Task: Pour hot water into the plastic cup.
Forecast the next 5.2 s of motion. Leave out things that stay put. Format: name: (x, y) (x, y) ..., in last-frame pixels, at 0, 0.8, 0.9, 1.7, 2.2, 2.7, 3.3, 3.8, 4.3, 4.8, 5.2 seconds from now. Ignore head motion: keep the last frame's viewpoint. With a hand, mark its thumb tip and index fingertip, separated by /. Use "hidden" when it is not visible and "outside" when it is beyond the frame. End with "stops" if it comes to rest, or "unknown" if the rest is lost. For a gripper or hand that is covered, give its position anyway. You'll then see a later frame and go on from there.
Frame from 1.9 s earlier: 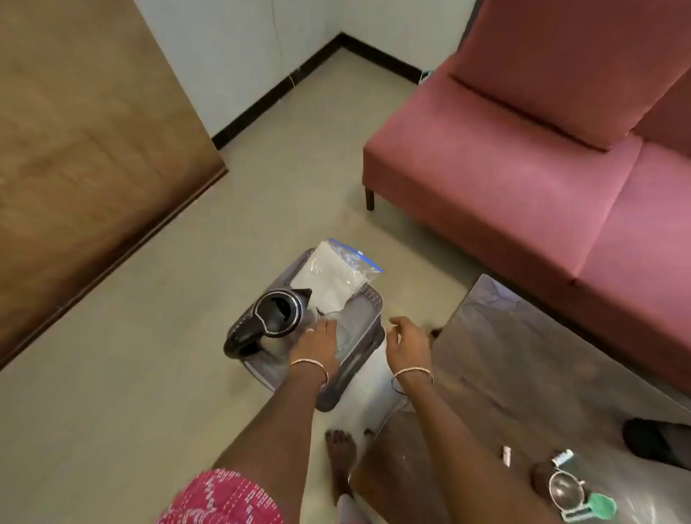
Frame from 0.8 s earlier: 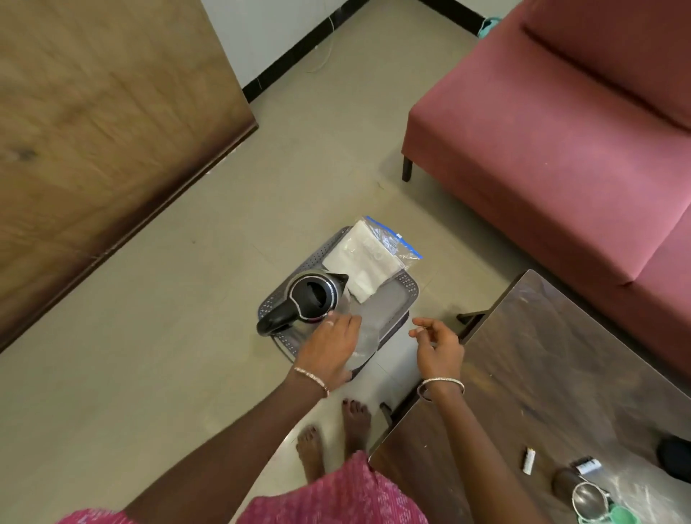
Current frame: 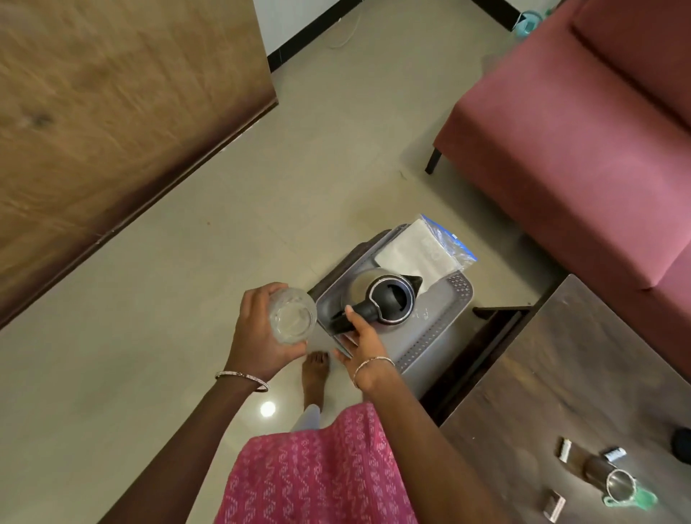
clear plastic cup: (293, 317) (330, 277) (337, 272) (388, 280) (390, 289) (386, 289) (390, 296) (388, 301) stops
steel electric kettle with black handle: (381, 298) (407, 299) (411, 297) (471, 324) (469, 337) (474, 345) (481, 356) (474, 364) stops
left hand: (304, 347)/(286, 290) (333, 308)/(333, 254) (339, 303)/(341, 248) (392, 315)/(395, 258) (393, 325)/(398, 267) (388, 325)/(392, 268) (392, 331)/(396, 272) (391, 336)/(395, 277) (389, 338)/(392, 279) stops
right hand: (342, 310)/(337, 317) (403, 310)/(403, 329) (409, 313)/(412, 335) (493, 332)/(529, 349) (468, 336)/(534, 355) (471, 341)/(533, 361) (477, 354)/(540, 374) (470, 360)/(507, 361) (468, 363)/(506, 363) (464, 367)/(514, 373) (466, 369)/(515, 375)

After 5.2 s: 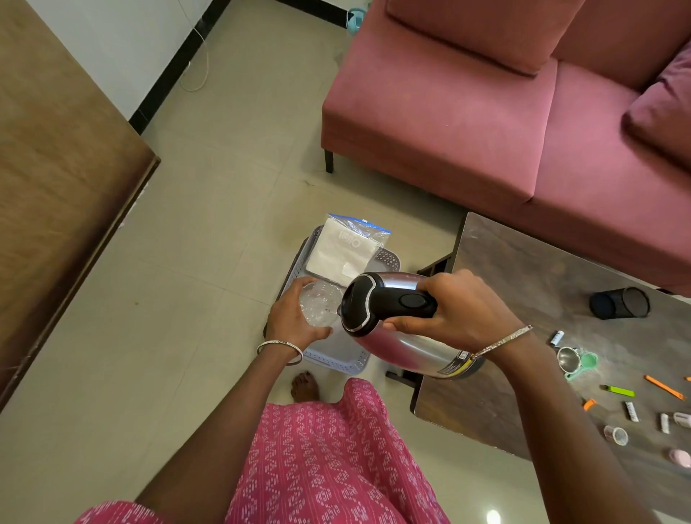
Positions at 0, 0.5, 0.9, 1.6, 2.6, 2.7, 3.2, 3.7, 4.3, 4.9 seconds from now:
clear plastic cup: (321, 304) (321, 302) (323, 303) (325, 310) (319, 311) (317, 311) (280, 318) (255, 317) (245, 319) (259, 342)
steel electric kettle with black handle: (406, 322) (408, 319) (410, 321) (414, 329) (405, 333) (399, 332) (363, 304) (326, 277) (319, 290) (317, 304)
left hand: (335, 333)/(317, 283) (336, 332)/(317, 281) (338, 332)/(319, 282) (341, 338)/(321, 287) (334, 341)/(315, 291) (333, 339)/(312, 290) (300, 344)/(275, 298) (276, 339)/(248, 298) (269, 342)/(236, 300) (285, 368)/(252, 322)
right hand: (385, 326)/(425, 312) (389, 321)/(424, 307) (390, 324)/(429, 312) (393, 337)/(441, 326) (390, 342)/(434, 333) (396, 343)/(436, 337) (368, 304)/(379, 307) (320, 285)/(326, 287) (289, 316)/(304, 317) (304, 358)/(312, 353)

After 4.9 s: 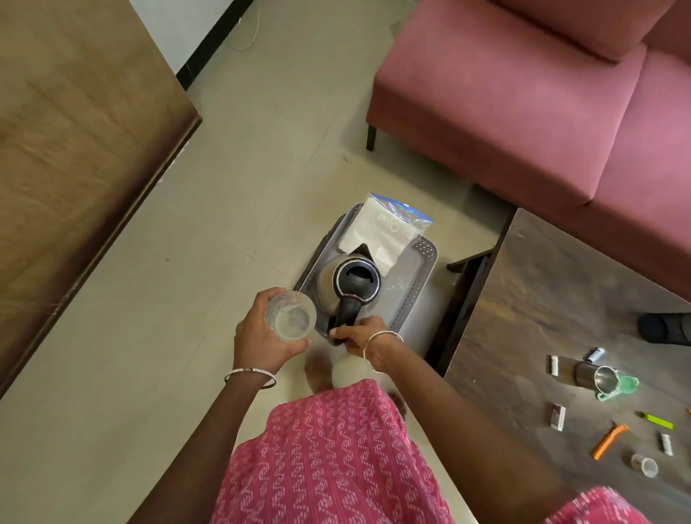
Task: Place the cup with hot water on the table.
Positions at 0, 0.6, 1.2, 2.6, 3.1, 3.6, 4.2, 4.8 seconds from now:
clear plastic cup: (290, 317) (425, 413) outside outside outside outside outside outside
left hand: (313, 346)/(285, 295) (446, 449)/(425, 384) outside outside outside outside outside outside
right hand: (331, 338)/(340, 335) (478, 416)/(463, 413) outside outside outside outside outside outside

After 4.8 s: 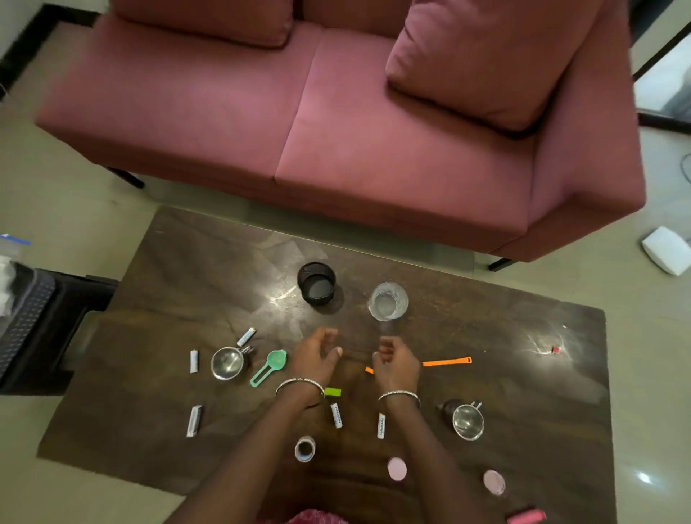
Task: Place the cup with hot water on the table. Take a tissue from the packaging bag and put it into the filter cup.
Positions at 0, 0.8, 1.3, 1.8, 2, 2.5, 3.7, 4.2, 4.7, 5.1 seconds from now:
blue-zip plastic bag of tissues: (6, 270) (6, 270) (6, 270) (6, 270) (6, 270) outside outside outside outside outside
left hand: (338, 351)/(337, 334) outside outside outside outside outside outside outside unknown
right hand: (377, 356)/(380, 342) (21, 492)/(17, 482) outside outside outside outside outside unknown

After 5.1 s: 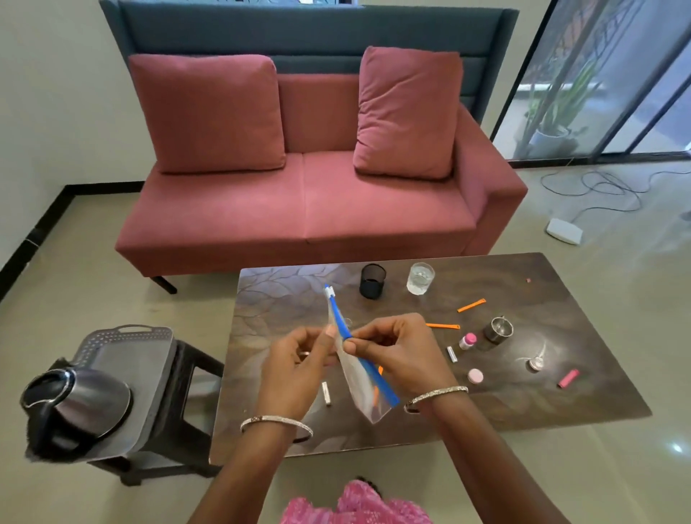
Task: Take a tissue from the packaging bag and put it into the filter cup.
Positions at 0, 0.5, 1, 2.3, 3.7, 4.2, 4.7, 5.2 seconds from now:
blue-zip plastic bag of tissues: (361, 362) (387, 343) (409, 307) (366, 257) (376, 273) (368, 281) (342, 297) (341, 297)
white tissue sheet: hidden hidden hidden hidden hidden (368, 272) (404, 253) (419, 255)
left hand: (333, 327)/(336, 336) (375, 320)/(386, 321) (394, 292)/(404, 294) (320, 246)/(324, 246) (332, 265)/(336, 258) (321, 267)/(330, 265) (305, 289)/(314, 292) (304, 287)/(315, 291)
right hand: (344, 347)/(349, 341) (386, 338)/(383, 336) (404, 303)/(407, 304) (389, 259)/(366, 242) (400, 247)/(398, 248) (395, 250)/(391, 255) (430, 227)/(429, 228) (403, 249)/(401, 259)

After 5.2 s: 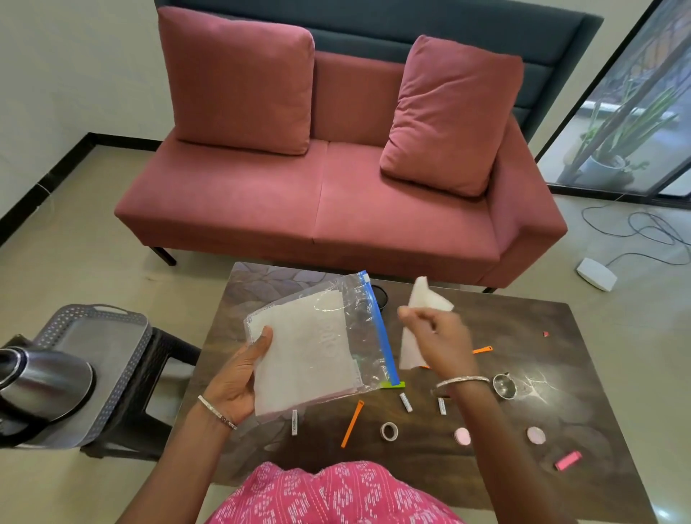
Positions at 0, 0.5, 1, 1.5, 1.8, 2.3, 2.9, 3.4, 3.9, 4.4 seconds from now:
blue-zip plastic bag of tissues: (318, 346) (330, 344) (319, 385) (267, 386) (255, 383) (246, 381) stops
white tissue sheet: (421, 319) (367, 311) (313, 352) (311, 336) (319, 333) (319, 317) (351, 310) (434, 335) (475, 354) (483, 354)
left hand: (275, 330)/(291, 331) (281, 339)/(269, 321) (292, 373)/(291, 361) (246, 378)/(251, 382) (237, 355)/(239, 363) (248, 334)/(242, 328) (314, 302)/(322, 300) (391, 313)/(393, 307) (449, 330)/(447, 324) (458, 315)/(462, 294)
right hand: (402, 308)/(399, 317) (361, 331)/(366, 344) (313, 372)/(325, 371) (326, 345)/(319, 339) (323, 338)/(314, 331) (322, 320)/(315, 315) (363, 301)/(366, 292) (474, 353)/(467, 306) (511, 371)/(503, 365) (491, 344)/(490, 328)

